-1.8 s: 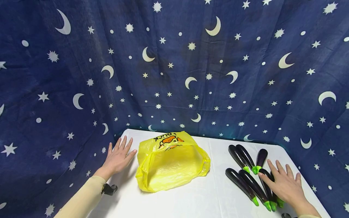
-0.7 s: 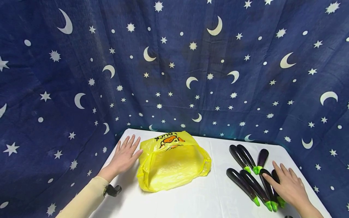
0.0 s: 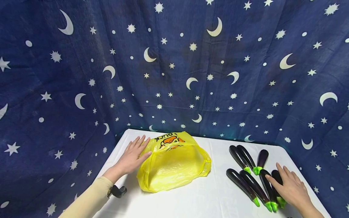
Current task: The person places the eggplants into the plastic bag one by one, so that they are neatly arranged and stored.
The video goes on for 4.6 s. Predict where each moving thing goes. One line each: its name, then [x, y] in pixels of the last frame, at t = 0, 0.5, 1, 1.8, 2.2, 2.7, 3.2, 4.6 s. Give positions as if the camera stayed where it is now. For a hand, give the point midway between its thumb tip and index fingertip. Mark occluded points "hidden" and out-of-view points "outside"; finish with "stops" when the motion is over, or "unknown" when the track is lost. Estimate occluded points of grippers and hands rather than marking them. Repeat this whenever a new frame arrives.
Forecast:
left hand: [151, 146] [157, 150] [160, 160] [158, 157] [156, 154] [157, 154] [157, 159] [154, 153]
right hand: [277, 170] [280, 172] [282, 174] [282, 180] [283, 183] [282, 185] [282, 185] [285, 185]

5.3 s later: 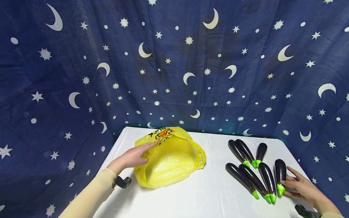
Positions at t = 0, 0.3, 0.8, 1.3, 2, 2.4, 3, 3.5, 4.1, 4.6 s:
dark purple eggplant with green stem: [281, 177] [282, 172] [266, 162] [240, 158] [201, 161] [186, 159] [166, 158] [159, 163] stops
right hand: [288, 176] [289, 171] [273, 160] [246, 155] [206, 158] [190, 156] [168, 154] [157, 158] [157, 159] [161, 157]

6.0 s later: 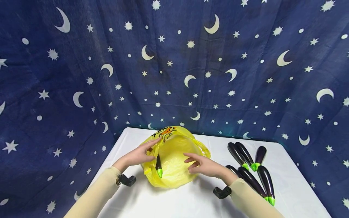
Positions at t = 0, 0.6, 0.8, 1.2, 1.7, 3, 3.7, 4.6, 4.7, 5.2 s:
right hand: [188, 163] [219, 157] [229, 155] [245, 154] [260, 155] [273, 176] [274, 181] stops

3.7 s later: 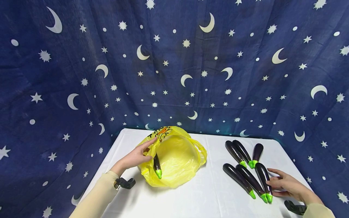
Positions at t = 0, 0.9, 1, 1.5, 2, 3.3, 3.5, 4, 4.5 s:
dark purple eggplant with green stem: [264, 182] [264, 181] [264, 181] [265, 181] [267, 181] [259, 162] [255, 161] [235, 159] [214, 160]
right hand: [271, 178] [271, 178] [271, 178] [271, 178] [272, 178] [263, 159] [259, 157] [236, 154] [216, 154]

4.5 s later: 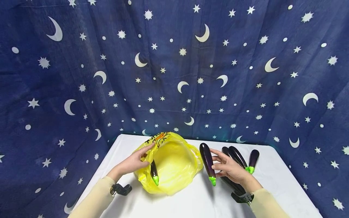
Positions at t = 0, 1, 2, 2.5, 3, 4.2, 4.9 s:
dark purple eggplant with green stem: [208, 163] [187, 166] [169, 165] [164, 163] [161, 164] [158, 167] [156, 169]
right hand: [212, 159] [190, 160] [172, 160] [166, 159] [163, 159] [158, 162] [160, 162]

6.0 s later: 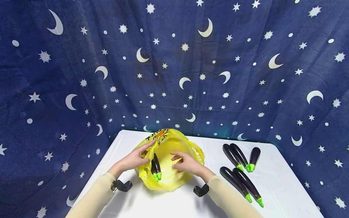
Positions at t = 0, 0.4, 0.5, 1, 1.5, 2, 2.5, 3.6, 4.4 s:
right hand: [172, 161] [179, 162] [183, 162] [202, 157] [222, 157] [236, 161] [243, 170] [250, 180] [250, 181]

